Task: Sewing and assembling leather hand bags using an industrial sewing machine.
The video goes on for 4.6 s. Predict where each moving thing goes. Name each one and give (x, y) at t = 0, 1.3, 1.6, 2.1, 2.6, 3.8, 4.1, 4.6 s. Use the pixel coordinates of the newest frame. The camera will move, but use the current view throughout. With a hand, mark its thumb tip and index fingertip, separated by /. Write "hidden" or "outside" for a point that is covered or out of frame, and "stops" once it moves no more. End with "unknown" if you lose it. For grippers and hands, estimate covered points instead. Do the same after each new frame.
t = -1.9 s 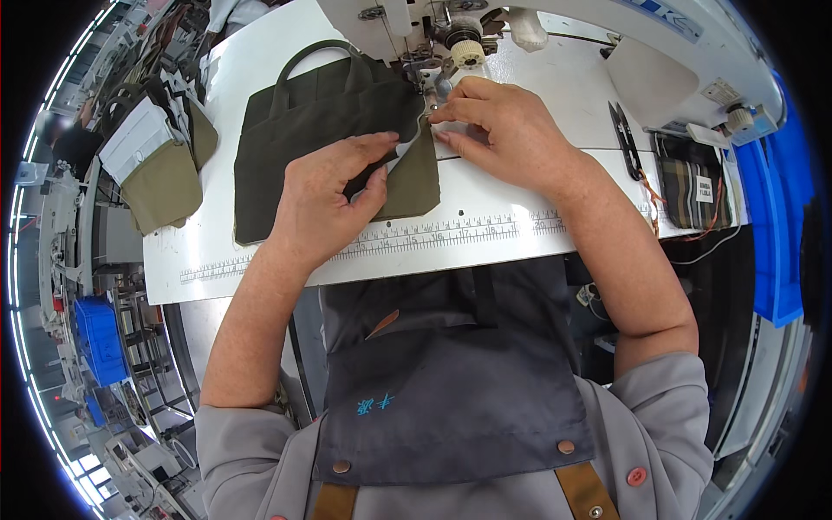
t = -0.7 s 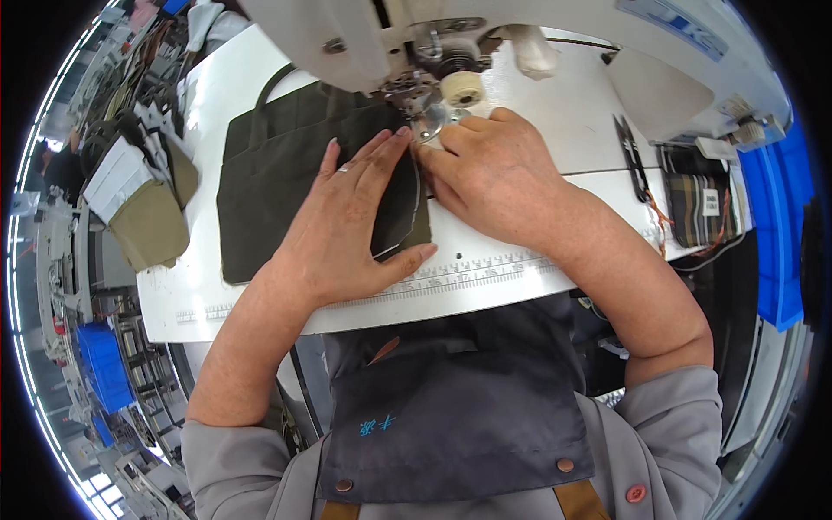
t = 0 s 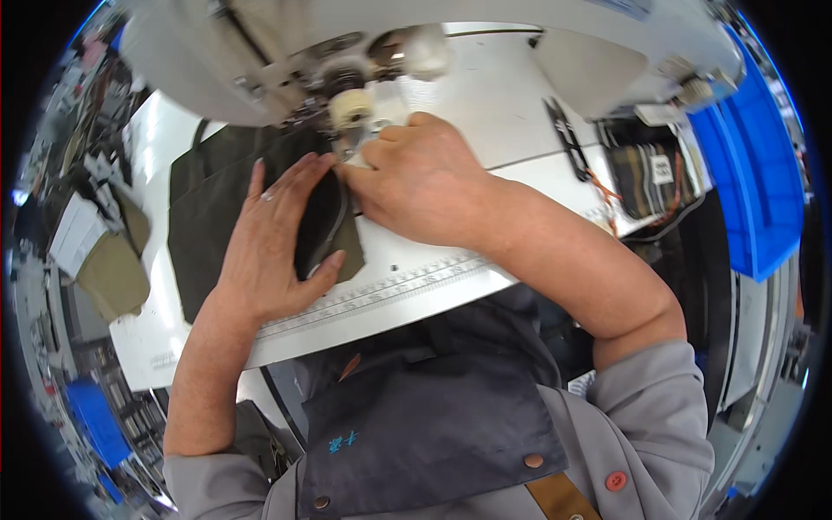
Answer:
dark green tote bag with olive and white lining: (257, 214) (251, 196) (251, 192) (251, 192) (254, 191) (253, 187) (244, 177) (227, 148)
left hand: (332, 255)/(326, 157) (337, 223)/(340, 156) (334, 217)/(337, 157) (343, 237)/(343, 227) (345, 244)/(344, 232) (311, 246)/(364, 217) (308, 223)/(357, 196) (288, 164)/(335, 138)
right hand: (367, 197)/(365, 181) (372, 173)/(357, 149) (370, 172)/(358, 145) (377, 192)/(366, 185) (376, 205)/(364, 195) (382, 223)/(376, 212) (378, 197)/(382, 190) (374, 169)/(359, 143)

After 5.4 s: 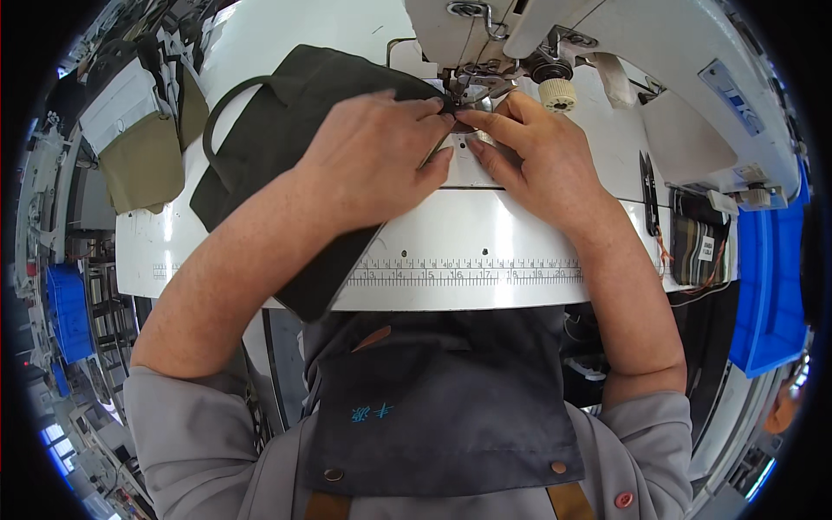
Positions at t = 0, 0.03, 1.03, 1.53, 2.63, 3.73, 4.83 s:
dark green tote bag with olive and white lining: (318, 172) (317, 175) (347, 214) (356, 213) (371, 189) (359, 212) (360, 218)
left hand: (429, 156)/(442, 120) (422, 157)/(438, 120) (436, 160)/(446, 110) (443, 162)/(450, 111) (433, 337)/(448, 223) (407, 317)/(420, 299) (407, 322)/(411, 300)
right hand: (478, 146)/(471, 120) (477, 145)/(470, 120) (480, 140)/(473, 121) (485, 138)/(470, 120) (683, 222)/(702, 213) (466, 308)/(473, 295) (465, 304)/(472, 302)

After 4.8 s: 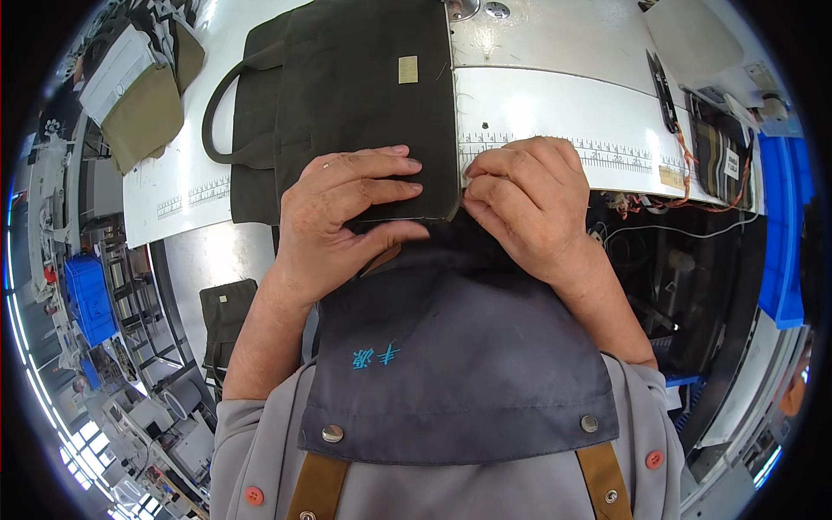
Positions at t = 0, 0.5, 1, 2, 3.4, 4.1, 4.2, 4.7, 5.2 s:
dark green tote bag with olive and white lining: (351, 107) (349, 106) (350, 103) (343, 98) (341, 17) outside outside outside (311, 20)
left hand: (410, 217)/(411, 188) (411, 209)/(416, 194) (372, 192)/(384, 151) (346, 210)/(398, 167) (425, 30)/(431, 8) (423, 69)/(441, 52) (421, 62)/(441, 44) (424, 27)/(438, 13) (424, 35)/(442, 14)
right hand: (473, 196)/(478, 188) (472, 196)/(474, 184) (461, 204)/(456, 193) (463, 207)/(452, 197) (462, 75)/(460, 62) (468, 56)/(467, 49) (470, 54)/(466, 46) (469, 37)/(461, 22) (468, 32)/(463, 20)

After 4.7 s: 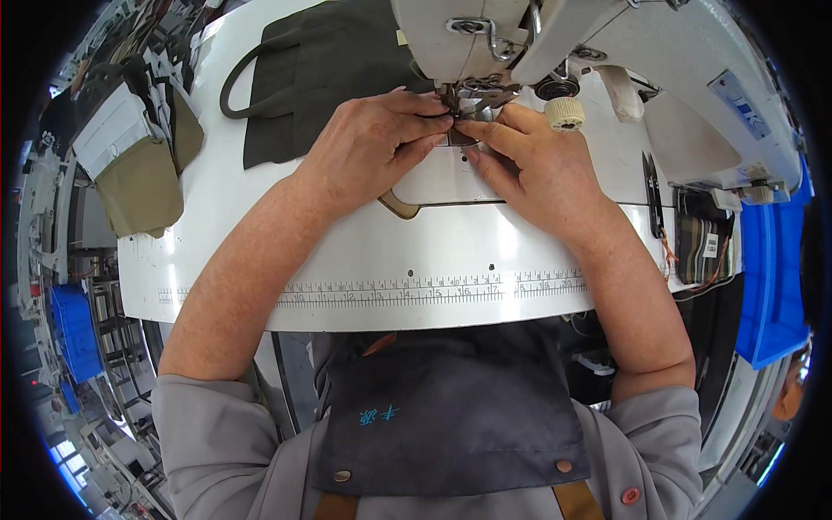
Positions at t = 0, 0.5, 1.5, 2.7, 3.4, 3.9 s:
dark green tote bag with olive and white lining: (345, 78) (319, 119) (316, 200) (348, 225) (348, 223) (367, 220)
left hand: (434, 137)/(448, 120) (433, 146)/(452, 121) (429, 150)/(443, 118) (443, 163)/(452, 124) (471, 303)/(461, 230) (447, 251)/(461, 201)
right hand: (478, 152)/(470, 132) (477, 145)/(473, 128) (479, 143)/(473, 128) (480, 143)/(475, 126) (488, 181)/(484, 170) (455, 209)/(454, 178)

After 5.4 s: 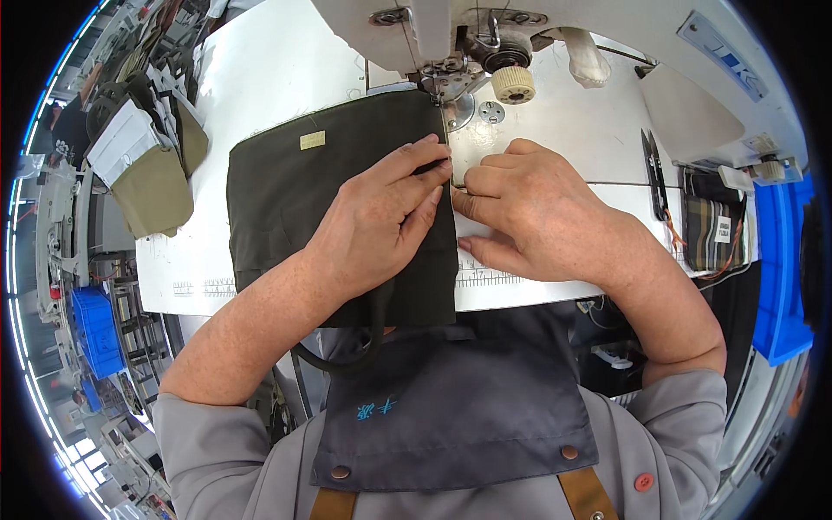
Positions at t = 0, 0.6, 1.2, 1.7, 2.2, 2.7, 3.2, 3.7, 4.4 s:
dark green tote bag with olive and white lining: (342, 208) (344, 210) (345, 209) (344, 158) (343, 143) (340, 129) (336, 113) (322, 126) (320, 151)
left hand: (428, 191)/(448, 164) (442, 218)/(445, 168) (436, 255)/(443, 190) (428, 181)/(436, 129) (440, 207)/(435, 131) (435, 181)/(433, 122) (435, 145)/(425, 97) (427, 139)/(417, 97) (417, 241)/(413, 147)
right hand: (472, 243)/(469, 209) (483, 212)/(472, 191) (484, 212)/(471, 192) (470, 173)/(457, 135) (481, 169)/(464, 140) (475, 170)/(458, 134) (474, 169)/(462, 129) (474, 146)/(474, 130) (484, 143)/(477, 131)

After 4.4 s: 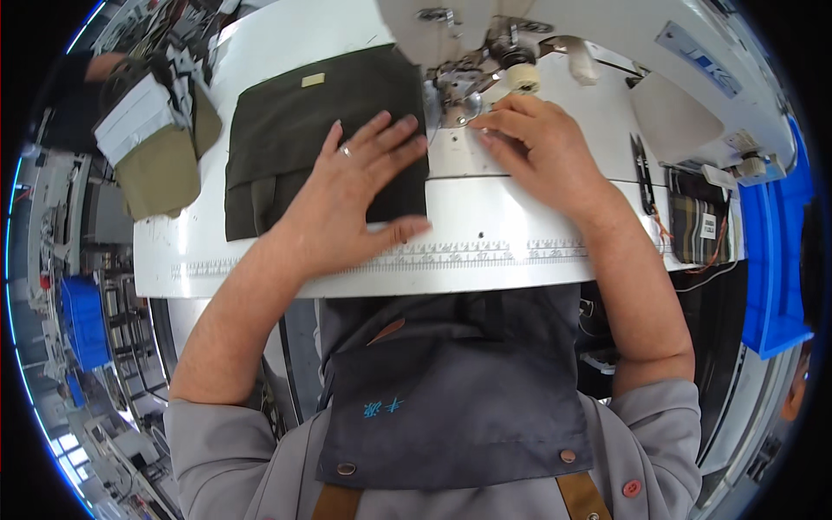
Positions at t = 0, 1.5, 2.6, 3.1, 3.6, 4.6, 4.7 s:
dark green tote bag with olive and white lining: (328, 143) (157, 382) (182, 360) (227, 367) stops
dark green tote bag with olive and white lining: (147, 148) (147, 148) (147, 148) (147, 148) (147, 148) (160, 137) (146, 146)
left hand: (421, 229)/(420, 140) (113, 393)/(137, 402) (143, 380)/(157, 386) (205, 401)/(207, 401) (158, 330)/(145, 326) (109, 116)/(115, 125) (88, 135)/(93, 141)
right hand: (486, 139)/(480, 128) (515, 128)/(495, 111) (536, 112)/(520, 94) (539, 120)/(518, 101) (525, 139)/(502, 120) (498, 151)/(483, 134) (485, 148)/(469, 131)

